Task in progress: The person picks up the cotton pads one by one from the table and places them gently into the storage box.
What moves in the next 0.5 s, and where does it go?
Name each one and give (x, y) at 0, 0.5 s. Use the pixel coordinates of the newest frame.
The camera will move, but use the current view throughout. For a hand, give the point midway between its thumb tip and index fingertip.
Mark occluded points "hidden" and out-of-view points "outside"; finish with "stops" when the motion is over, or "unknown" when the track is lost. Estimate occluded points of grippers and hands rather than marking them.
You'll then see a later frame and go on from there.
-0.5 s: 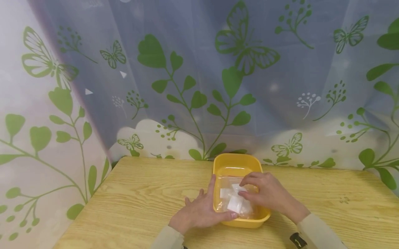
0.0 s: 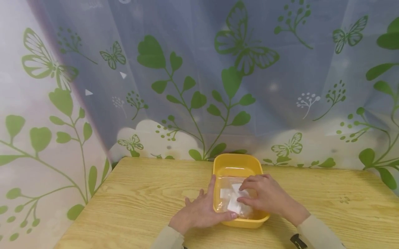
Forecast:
right hand: (237, 192) (245, 188)

